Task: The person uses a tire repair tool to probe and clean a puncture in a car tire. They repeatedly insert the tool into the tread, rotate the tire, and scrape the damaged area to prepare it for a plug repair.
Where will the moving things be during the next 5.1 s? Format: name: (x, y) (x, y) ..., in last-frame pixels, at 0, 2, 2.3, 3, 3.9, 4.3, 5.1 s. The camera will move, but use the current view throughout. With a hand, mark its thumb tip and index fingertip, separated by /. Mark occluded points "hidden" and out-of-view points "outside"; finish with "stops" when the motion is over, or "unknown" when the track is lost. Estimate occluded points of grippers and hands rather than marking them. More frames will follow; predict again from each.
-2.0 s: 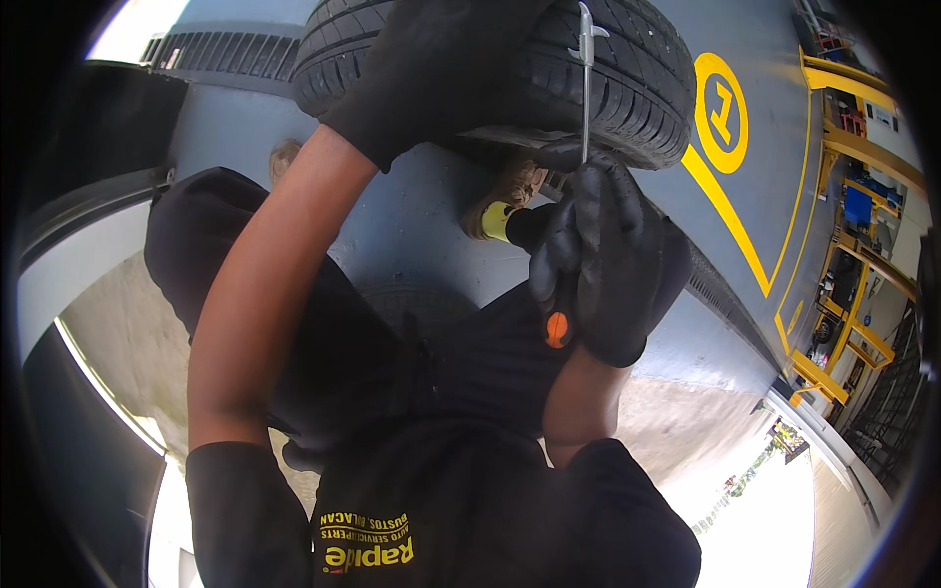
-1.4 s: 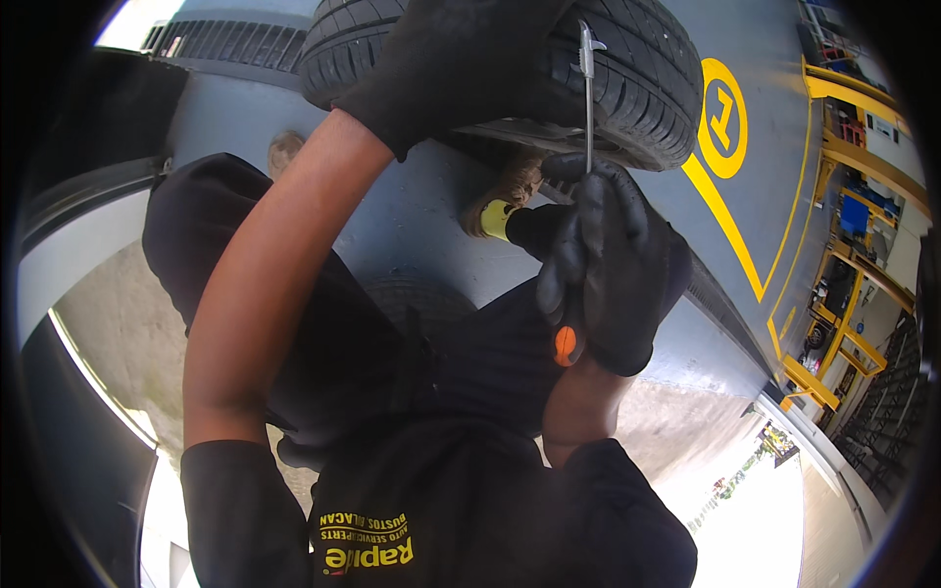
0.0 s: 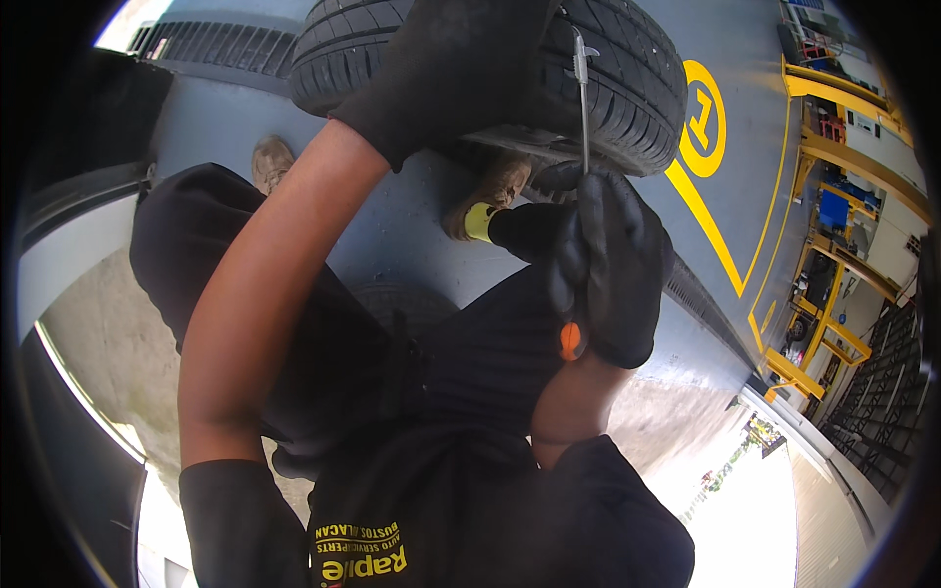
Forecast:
black car tire on steel rim: (500, 85) (565, 63) (538, 61) (503, 58) (534, 75) (470, 47) (531, 53)
metal tire tool with orange and black handle: (584, 188) outside outside (299, 65) (231, 101) (309, 76) (362, 68)
left hand: (579, 99)/outside (540, 51)/(550, 4) outside (314, 72)/(314, 66) (234, 107)/(244, 88) (333, 71)/(340, 58) (391, 70)/(394, 58)
right hand: (581, 213)/(585, 170) outside outside outside (712, 45)/(702, 41) outside (658, 4)/outside

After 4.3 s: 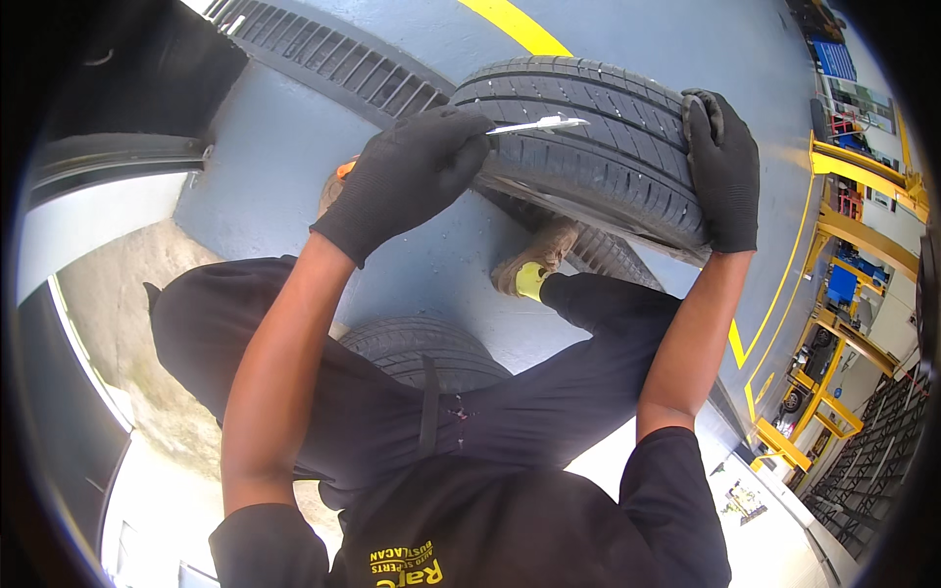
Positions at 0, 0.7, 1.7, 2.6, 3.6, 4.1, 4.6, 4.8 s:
black car tire on steel rim: (588, 150) (629, 162) (656, 187) (674, 211) (668, 199) (681, 226) (667, 215) (661, 210)
metal tire tool with orange and black handle: (456, 140) (501, 146) (574, 201) (568, 184) (555, 162) (604, 174) (470, 128) (572, 167)
left hand: (483, 146)/(487, 132) (526, 156)/(528, 144) (597, 201)/(598, 189) (569, 192)/(599, 181) (565, 170)/(578, 155) (608, 186)/(636, 167) (480, 133)/(503, 118) (592, 170)/(617, 154)
right hand: (694, 107)/(696, 104) (738, 143)/(732, 127) (774, 168)/(764, 168) (683, 193)/(692, 188) (730, 178)/(739, 174) (726, 178)/(737, 170) (746, 173)/(753, 176) (744, 169)/(751, 174)

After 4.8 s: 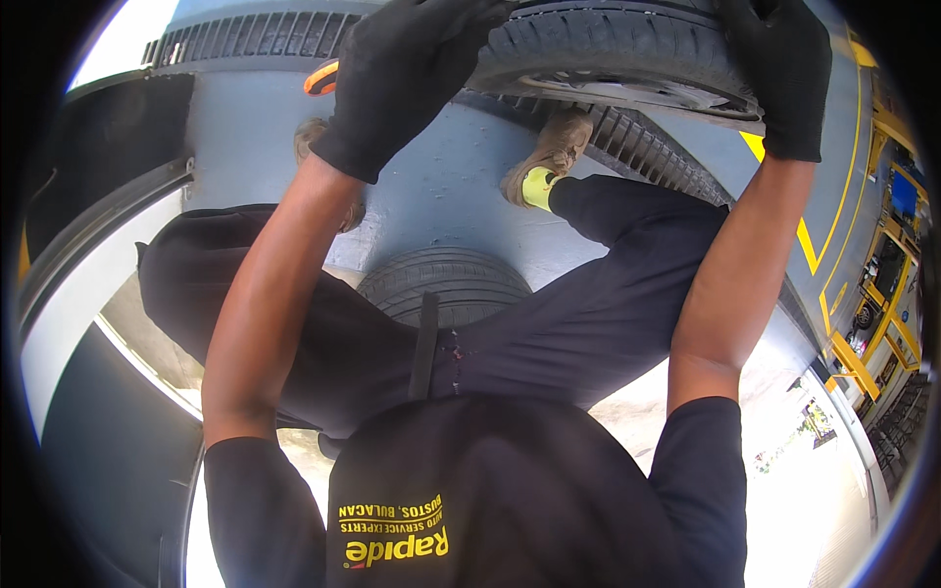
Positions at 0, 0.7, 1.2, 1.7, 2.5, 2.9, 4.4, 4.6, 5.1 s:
black car tire on steel rim: (617, 47) (628, 60) (601, 34) (613, 44) (629, 58) hidden (637, 29) (615, 11) (569, 22)
metal tire tool with orange and black handle: (441, 29) (423, 31) (320, 58) (480, 15) (386, 31) (402, 52) (536, 18) outside outside
left hand: (476, 22)/outside (485, 26)/outside (339, 60)/(342, 37) (526, 19)/outside (399, 37)/(411, 12) (433, 8)/(437, 2) outside outside outside

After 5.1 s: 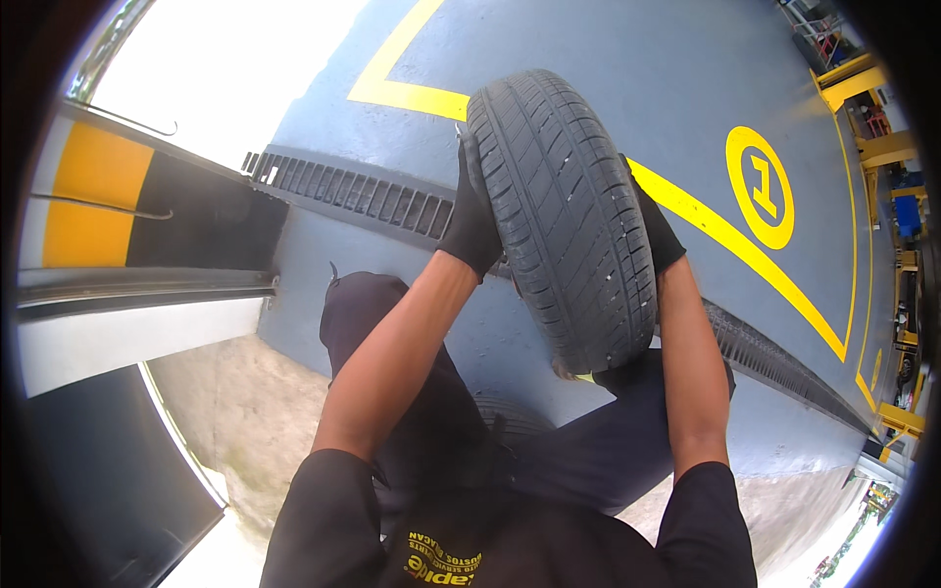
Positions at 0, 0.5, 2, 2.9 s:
black car tire on steel rim: (562, 218) (553, 208) (424, 211) (420, 231)
metal tire tool with orange and black handle: (462, 140) (461, 122) (408, 282) (454, 251)
left hand: (469, 134)/(516, 133) (489, 136)/(488, 113) (339, 196)/(364, 195) (356, 189)/(370, 177)
right hand: (627, 157)/(595, 162) (604, 126)/(590, 111) (503, 237)/(521, 170) (472, 270)/(480, 241)

